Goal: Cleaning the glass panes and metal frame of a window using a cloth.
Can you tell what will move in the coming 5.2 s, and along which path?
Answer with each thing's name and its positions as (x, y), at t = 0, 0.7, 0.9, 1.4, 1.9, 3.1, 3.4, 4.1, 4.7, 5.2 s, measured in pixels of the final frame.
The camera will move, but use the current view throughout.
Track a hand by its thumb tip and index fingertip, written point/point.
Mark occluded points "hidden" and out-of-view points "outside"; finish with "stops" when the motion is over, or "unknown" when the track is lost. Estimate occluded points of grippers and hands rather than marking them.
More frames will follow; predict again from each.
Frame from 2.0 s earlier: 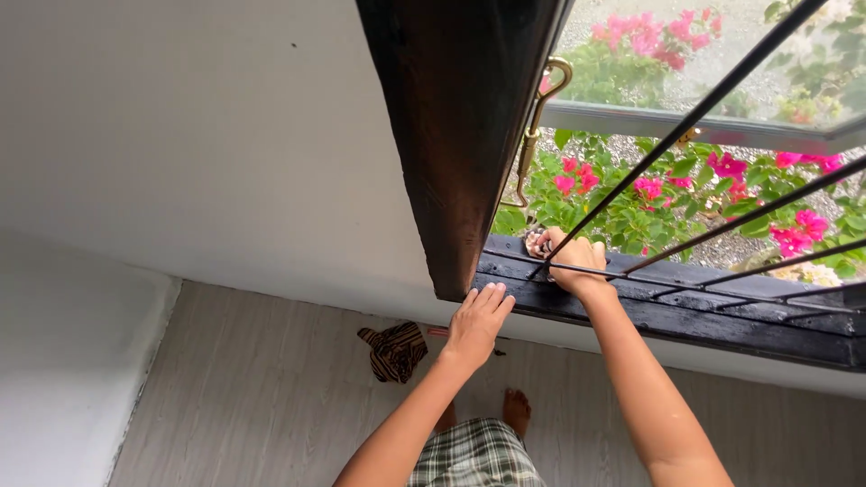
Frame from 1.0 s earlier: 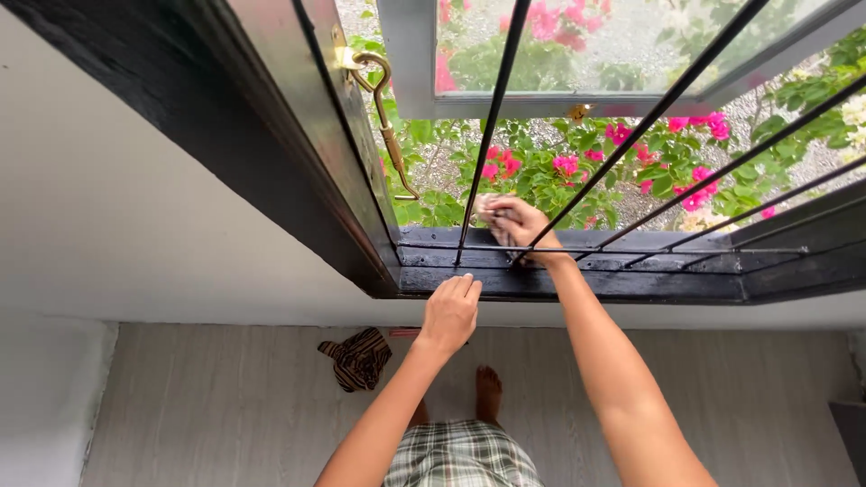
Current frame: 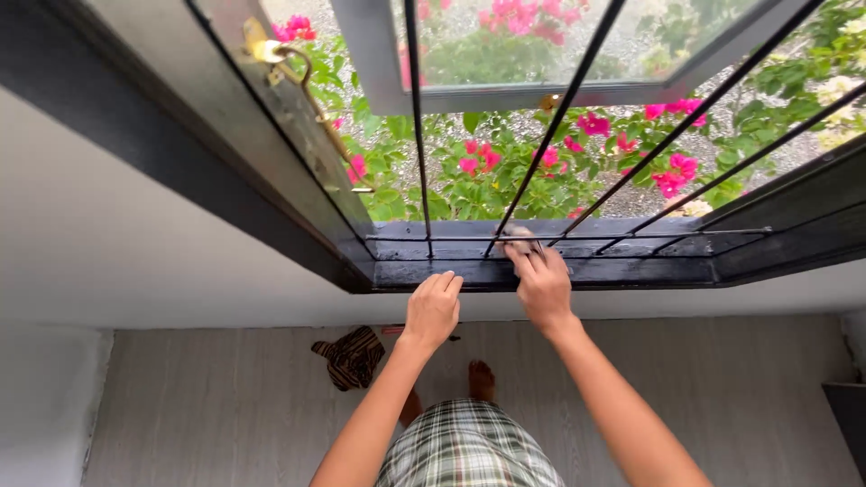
striped beige and black cleaning cloth: (521, 242) (546, 171) (501, 198) (556, 212) (617, 205) (604, 181) (612, 174) (709, 175) (736, 126) (745, 203)
left hand: (452, 296)/(457, 277) (487, 289)/(494, 271) (484, 261)/(489, 239) (493, 256)/(497, 234) (518, 250)/(526, 232) (576, 185)/(579, 171) (592, 176)/(593, 167) (684, 180)/(720, 157) (636, 154)/(640, 135) (588, 202)/(605, 191)
right hand: (525, 268)/(512, 248) (543, 180)/(538, 179) (504, 203)/(496, 196) (554, 206)/(563, 210) (598, 223)/(595, 210) (616, 200)/(604, 162) (632, 184)/(625, 172) (748, 194)/(753, 174) (745, 138)/(744, 125) (743, 210)/(737, 202)

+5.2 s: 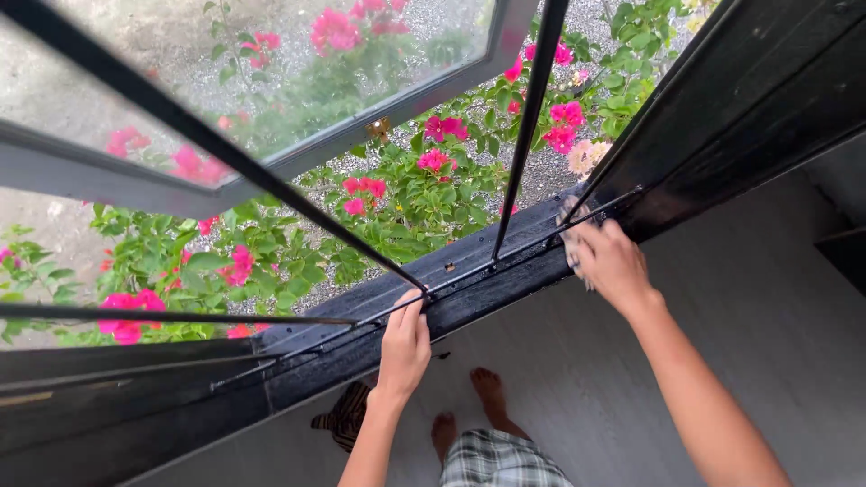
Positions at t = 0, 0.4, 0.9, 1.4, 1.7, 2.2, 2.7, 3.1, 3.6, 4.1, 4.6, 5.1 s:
striped beige and black cleaning cloth: (575, 237) (502, 294) (256, 434) (214, 409) (277, 374) (62, 360) (267, 395) (282, 383) (394, 349) outside (218, 376) (343, 361)
left hand: (417, 316)/(427, 299) (384, 411)/(388, 394) outside outside outside outside/(67, 480) (298, 453)/(293, 437) (291, 476)/(289, 458) (298, 486)/(294, 462) (134, 469)/(9, 454) (241, 372)/(209, 377) (333, 383)/(326, 377)
right hand: (576, 246)/(569, 237) (497, 308)/(499, 302) (286, 429)/(260, 421) (183, 395)/(203, 368) (261, 367)/(280, 348) (10, 347)/(46, 320) (268, 394)/(255, 373) (300, 377)/(292, 371) (417, 354)/(397, 345) outside (193, 373)/(204, 350) (333, 357)/(353, 344)

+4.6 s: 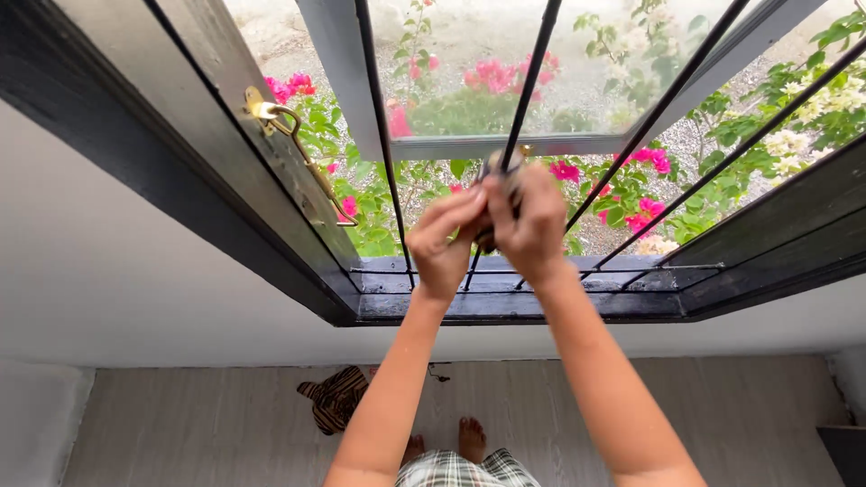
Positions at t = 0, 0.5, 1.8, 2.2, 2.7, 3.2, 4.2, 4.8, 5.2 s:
striped beige and black cleaning cloth: (495, 189) (480, 277) (666, 138) (647, 81) (541, 259) (539, 284) (747, 119) (602, 269) (615, 267)
left hand: (478, 210)/(480, 191) (465, 290)/(466, 281) (533, 231)/(542, 199) (636, 69)/(672, 12) (528, 268)/(532, 255) (512, 285)/(525, 252) (753, 120)/(793, 80) (594, 265)/(606, 242) (576, 275)/(588, 263)
right hand: (488, 177)/(495, 169) (476, 269)/(492, 269) (664, 136)/(702, 122) (694, 11)/(696, 32) (535, 253)/(551, 260) (559, 279)/(561, 263) (734, 113)/(736, 122) (598, 260)/(611, 249) (605, 280)/(604, 267)

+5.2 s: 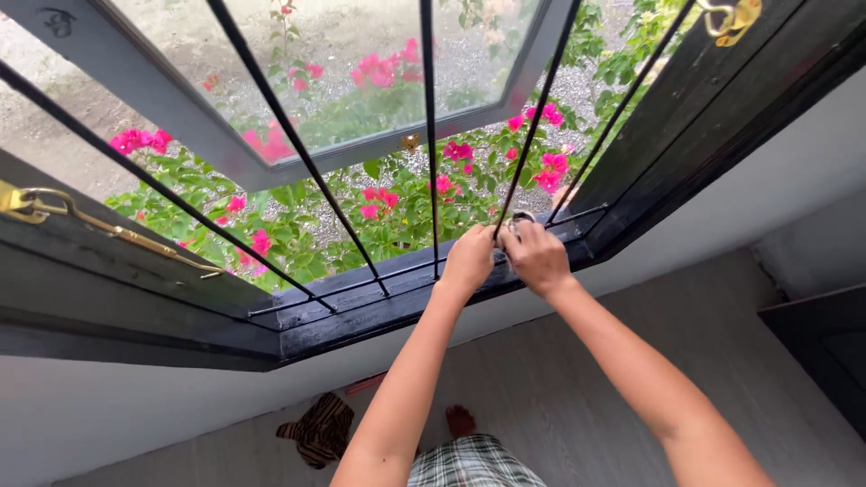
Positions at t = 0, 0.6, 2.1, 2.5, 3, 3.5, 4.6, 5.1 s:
striped beige and black cleaning cloth: (516, 226) (580, 216) (569, 205) (539, 253) (636, 157) (593, 210) (556, 271) (570, 238)
left hand: (485, 242)/(493, 227) (485, 233)/(487, 234) (525, 219)/(539, 197) (519, 224)/(536, 210) (511, 230)/(529, 199) stops
right hand: (510, 240)/(505, 228) (583, 223)/(577, 206) (591, 196)/(580, 184) (550, 232)/(550, 232) (632, 175)/(644, 128) (605, 216)/(592, 195) (567, 265)/(575, 244) (577, 257)/(571, 228)

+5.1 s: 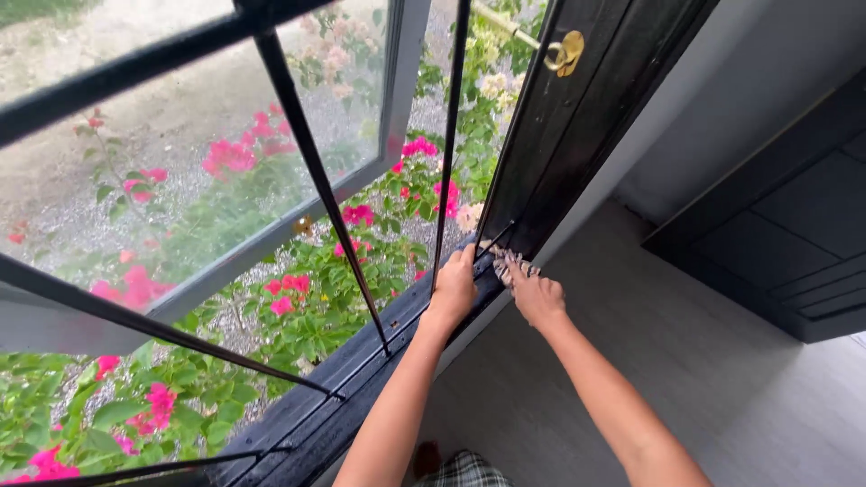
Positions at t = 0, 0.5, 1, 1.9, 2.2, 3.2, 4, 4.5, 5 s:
striped beige and black cleaning cloth: (511, 265) outside (541, 208) (520, 188) (491, 161) (492, 219) (476, 333) (416, 379) outside
left hand: (464, 277)/(471, 246) (494, 276)/(495, 250) (516, 227)/(520, 180) (520, 291)/(492, 236) (507, 308)/(482, 257) (483, 350)/(460, 316) (488, 383)/(476, 364) (411, 480)/(391, 464) outside
right hand: (524, 280)/(509, 255) outside (544, 200)/(543, 179) (535, 184)/(530, 163) (498, 164)/(505, 157) (499, 215)/(497, 211) (485, 337)/(477, 332) (419, 405)/(409, 377) outside

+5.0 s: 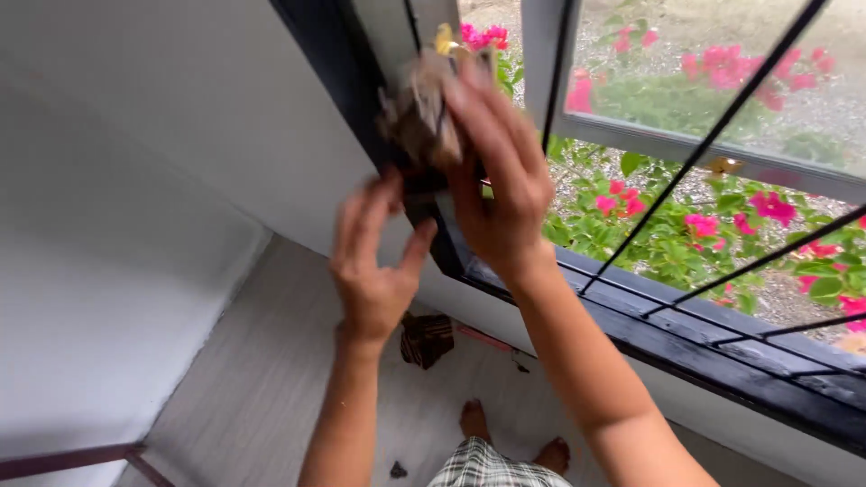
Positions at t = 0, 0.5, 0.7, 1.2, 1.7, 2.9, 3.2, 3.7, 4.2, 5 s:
striped beige and black cleaning cloth: (426, 111) (468, 257) (472, 272) (331, 10) outside (506, 193) (460, 44) outside (487, 216) (572, 309)
left hand: (433, 224)/(406, 188) (448, 278)/(452, 263) (456, 295)/(459, 282) (348, 109)/(332, 64) outside (360, 112)/(361, 81) (402, 66)/(407, 54) (415, 88)/(403, 88) (419, 66)/(413, 69) (556, 314)/(558, 287)
right hand: (456, 153)/(455, 106) (463, 261)/(470, 248) (467, 282)/(474, 265) (346, 38)/(352, 7) outside (507, 173)/(503, 160) (461, 13)/outside outside (491, 210)/(492, 203) (586, 305)/(594, 288)

